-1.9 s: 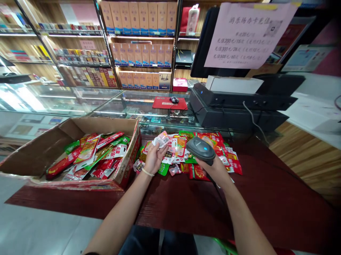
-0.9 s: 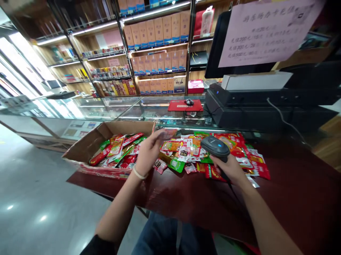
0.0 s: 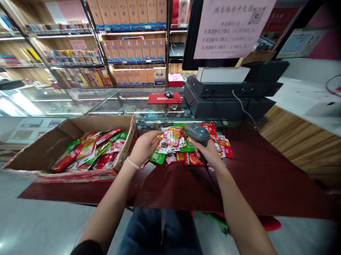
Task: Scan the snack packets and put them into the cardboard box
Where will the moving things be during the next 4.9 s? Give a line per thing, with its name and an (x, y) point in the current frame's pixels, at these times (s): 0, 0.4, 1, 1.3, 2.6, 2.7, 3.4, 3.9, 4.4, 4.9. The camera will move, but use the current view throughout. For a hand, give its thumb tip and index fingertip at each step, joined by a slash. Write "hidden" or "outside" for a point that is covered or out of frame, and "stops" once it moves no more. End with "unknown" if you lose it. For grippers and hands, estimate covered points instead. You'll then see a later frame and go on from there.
gray handheld barcode scanner: (198, 135) (198, 134) (193, 137) (191, 137) (192, 139) (193, 136) (184, 134) (235, 151) (247, 164) (237, 163)
red snack packet: (193, 159) (193, 159) (193, 159) (193, 159) (193, 159) (193, 159) (193, 159) (193, 159) (208, 162) (187, 142)
left hand: (160, 139)/(164, 134) (172, 153)/(172, 143) (167, 145)/(166, 139) (167, 148)/(170, 141) (162, 136)/(161, 131) (159, 134)/(160, 128) (101, 144)/(105, 138) (178, 156)/(181, 150) (204, 170)/(203, 161) (180, 139)/(184, 144)
right hand: (192, 141)/(197, 148) (191, 141)/(197, 146) (186, 143)/(193, 147) (186, 143)/(191, 147) (186, 146)/(190, 150) (187, 144)/(191, 151) (177, 143)/(181, 145) (225, 159)/(226, 160) (237, 171)/(242, 179) (226, 170)/(232, 178)

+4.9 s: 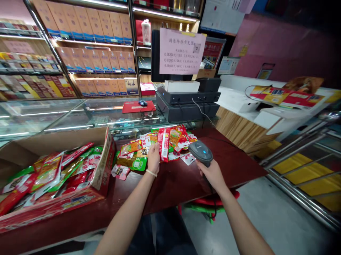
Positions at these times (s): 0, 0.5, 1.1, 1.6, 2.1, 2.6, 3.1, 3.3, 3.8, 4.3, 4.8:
gray handheld barcode scanner: (201, 153) (184, 156) (186, 154) (166, 153) (166, 150) (201, 149) (210, 147) (210, 147) (206, 147) (179, 152) (167, 159)
red snack packet: (164, 145) (150, 138) (151, 136) (57, 137) hidden hidden hidden hidden hidden hidden hidden
orange snack packet: (176, 136) (176, 136) (176, 136) (176, 136) (176, 136) (176, 136) (178, 136) (175, 134) (170, 134) (135, 137) (133, 139)
left hand: (158, 143)/(162, 147) (155, 141)/(152, 142) (157, 141)/(153, 140) (41, 158)/(41, 142) (69, 161)/(74, 152) (154, 148)/(158, 142) (176, 140)/(178, 137) (175, 141)/(175, 136) (171, 135)/(164, 125) (137, 141)/(132, 143) (134, 141)/(130, 142)
right hand: (195, 160)/(201, 166) (182, 163)/(185, 152) (182, 164)/(183, 160) (159, 161)/(165, 167) (159, 160)/(164, 163) (194, 156)/(197, 162) (205, 153)/(208, 159) (204, 153)/(207, 159) (200, 153)/(204, 159) (173, 160)/(174, 154) (164, 167)/(163, 158)

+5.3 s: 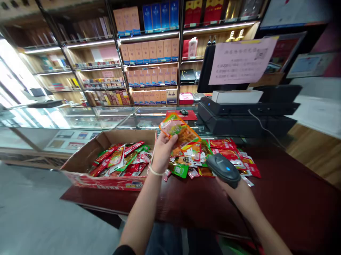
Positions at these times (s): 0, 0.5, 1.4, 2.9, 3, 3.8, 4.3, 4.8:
gray handheld barcode scanner: (224, 170) (205, 160) (262, 147) (228, 145) (216, 145) (220, 151) (223, 150) (223, 149)
orange snack packet: (178, 130) (155, 140) (125, 153) stops
red snack packet: (226, 152) (226, 152) (226, 152) (181, 143) (178, 142) (186, 141) (143, 144) hidden
left hand: (177, 137)/(173, 129) (133, 147)/(135, 141) (211, 149)/(214, 145) (185, 146)/(181, 148) (183, 145)/(180, 147) (185, 144)/(183, 144) (143, 144)/(145, 138) (179, 151)/(183, 145)
right hand: (215, 177)/(219, 181) (198, 168)/(203, 176) (254, 153)/(257, 163) (224, 152)/(226, 155) (213, 152)/(216, 154) (214, 156)/(217, 163) (216, 154)/(219, 160) (217, 154)/(217, 156)

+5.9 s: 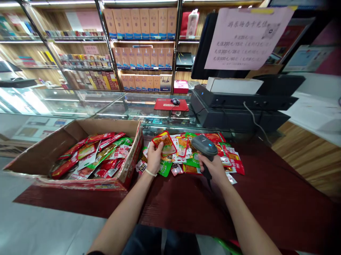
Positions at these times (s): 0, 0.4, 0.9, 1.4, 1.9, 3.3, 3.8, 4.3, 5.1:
gray handheld barcode scanner: (205, 147) (202, 149) (196, 155) (200, 150) (198, 151) (203, 148) (201, 149) (190, 157) (199, 150)
small yellow and white snack packet: hidden hidden hidden hidden hidden (175, 157) (164, 147) (159, 145) (162, 141)
left hand: (163, 142)/(162, 139) (164, 143)/(162, 141) (167, 146)/(165, 141) (163, 148)/(166, 139) (117, 146)/(121, 137) (177, 159)/(178, 157) (166, 145)/(163, 145) (161, 145)/(156, 143) (164, 141)/(159, 135)
right hand: (198, 154)/(201, 161) (195, 155)/(200, 165) (190, 163)/(193, 165) (193, 157)/(199, 168) (192, 158)/(197, 167) (196, 155)/(201, 162) (195, 156)/(200, 164) (187, 166)/(187, 154) (192, 158)/(194, 157)

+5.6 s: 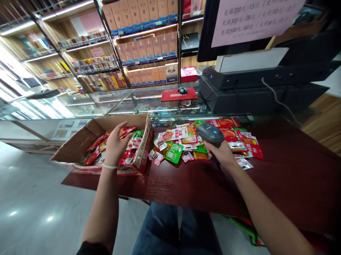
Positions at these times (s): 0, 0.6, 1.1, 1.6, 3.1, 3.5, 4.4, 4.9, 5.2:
small yellow and white snack packet: (150, 135) (126, 141) (126, 141) (126, 141) hidden hidden hidden hidden hidden
large white and red snack packet: (174, 134) (174, 134) (180, 130) (166, 125) (133, 125) (118, 150) stops
small white and pink snack packet: hidden hidden hidden hidden (159, 144) (159, 144) (159, 144) (159, 144) (175, 150)
green snack packet: (172, 152) (172, 152) (172, 152) (172, 152) (172, 152) (172, 152) (172, 152) (184, 162) (184, 170)
left hand: (131, 132)/(128, 123) (175, 136)/(178, 127) (173, 139)/(179, 130) (168, 127)/(167, 125) (123, 132)/(128, 121) (162, 145)/(166, 134) (181, 164)/(187, 152) (184, 162)/(182, 150) (177, 152)/(178, 149)
right hand: (202, 142)/(209, 148) (206, 139)/(212, 146) (206, 140)/(211, 147) (206, 140)/(210, 146) (204, 143)/(206, 138) (203, 143)/(206, 139) (204, 142)/(209, 142) stops

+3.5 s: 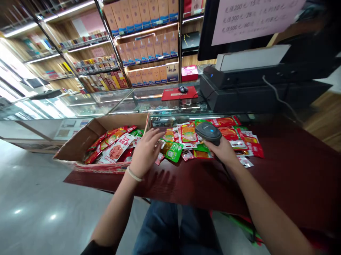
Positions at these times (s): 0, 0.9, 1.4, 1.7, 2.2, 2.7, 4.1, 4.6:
gray handheld barcode scanner: (208, 133) (210, 132) (210, 132) (211, 132) (210, 132) (199, 142) (210, 133) (211, 132)
small white and pink snack packet: (159, 142) (159, 142) (159, 142) (175, 148) (174, 128) (172, 131) hidden hidden
green snack packet: (172, 151) (172, 151) (184, 160) (183, 168) (182, 169) (182, 169) (182, 169) (186, 170)
left hand: (161, 143)/(166, 133) (180, 163)/(187, 150) (184, 161)/(182, 148) (177, 150)/(178, 147) (167, 128)/(175, 125) (159, 129)/(173, 122) (168, 163)/(178, 155) (177, 173)/(186, 158)
right hand: (203, 141)/(206, 138) (204, 141)/(209, 140) (204, 140)/(208, 140) (204, 140)/(210, 141) (204, 140)/(207, 137) (197, 150)/(196, 142) (204, 142)/(210, 144) (206, 141)/(211, 142)

